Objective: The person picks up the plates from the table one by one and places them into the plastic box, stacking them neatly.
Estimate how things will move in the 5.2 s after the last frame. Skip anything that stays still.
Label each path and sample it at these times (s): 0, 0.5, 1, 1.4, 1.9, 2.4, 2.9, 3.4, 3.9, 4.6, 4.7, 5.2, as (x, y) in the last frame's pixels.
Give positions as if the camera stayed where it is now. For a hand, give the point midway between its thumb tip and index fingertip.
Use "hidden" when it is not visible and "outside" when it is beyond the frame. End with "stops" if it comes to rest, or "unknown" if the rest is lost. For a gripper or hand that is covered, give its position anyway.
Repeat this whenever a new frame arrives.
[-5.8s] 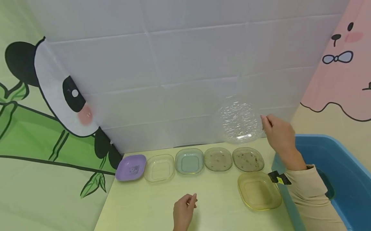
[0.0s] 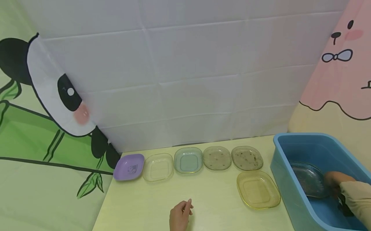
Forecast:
large translucent yellow plate: (259, 189) (259, 189) (259, 189) (259, 189) (259, 189) (259, 189) (259, 189) (259, 189) (259, 189) (257, 189) (257, 189) (247, 187)
left hand: (187, 202) (187, 202) (187, 202) (188, 202) (189, 202) (192, 201) (195, 200) (211, 191) (233, 194) (236, 197) (235, 196) (225, 194)

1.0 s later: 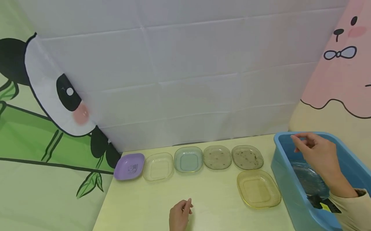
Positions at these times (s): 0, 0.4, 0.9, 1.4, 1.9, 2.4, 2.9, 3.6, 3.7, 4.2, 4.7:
large translucent yellow plate: (259, 189) (259, 189) (259, 189) (259, 189) (259, 189) (259, 189) (259, 189) (257, 189) (257, 189) (247, 187) (239, 184)
left hand: (187, 202) (187, 202) (189, 202) (192, 201) (194, 200) (210, 191) (233, 193) (236, 196) (235, 196) (225, 194) (216, 193)
right hand: (286, 138) (261, 151) (250, 164) (254, 176) (254, 187) (258, 189) stops

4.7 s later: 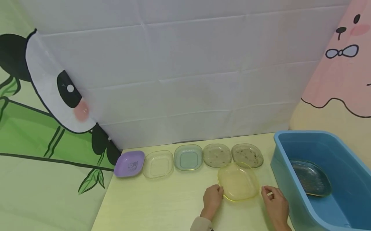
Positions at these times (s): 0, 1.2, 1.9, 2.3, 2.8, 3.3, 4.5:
large translucent yellow plate: (239, 182) (225, 183) (214, 174) (210, 173) (214, 176) (215, 178) (215, 179)
left hand: (216, 191) (202, 193) (190, 187) (187, 185) (190, 186) (191, 188) (192, 190)
right hand: (257, 187) (251, 189) (248, 187) (243, 180) (233, 171) (231, 173) (229, 176)

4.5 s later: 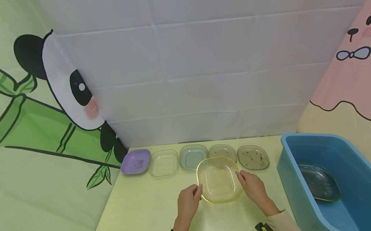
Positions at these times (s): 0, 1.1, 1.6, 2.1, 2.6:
large translucent yellow plate: (220, 180) (224, 169) (224, 147) (235, 122) (259, 113)
left hand: (197, 189) (194, 193) (194, 195) (192, 196) (191, 196)
right hand: (234, 177) (239, 170) (240, 147) (253, 124) (280, 115)

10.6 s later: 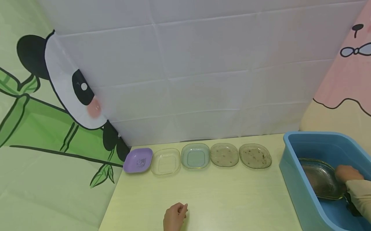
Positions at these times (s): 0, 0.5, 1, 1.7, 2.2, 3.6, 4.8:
left hand: (182, 207) (182, 208) (181, 208) (181, 207) (179, 206) (177, 204) (133, 171)

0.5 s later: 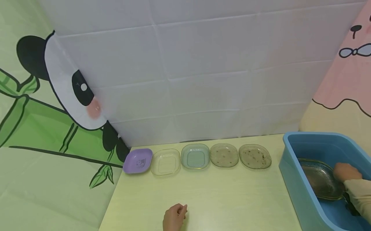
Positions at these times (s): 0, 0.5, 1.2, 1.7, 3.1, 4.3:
left hand: (182, 208) (181, 209) (181, 208) (179, 207) (177, 205) (133, 172)

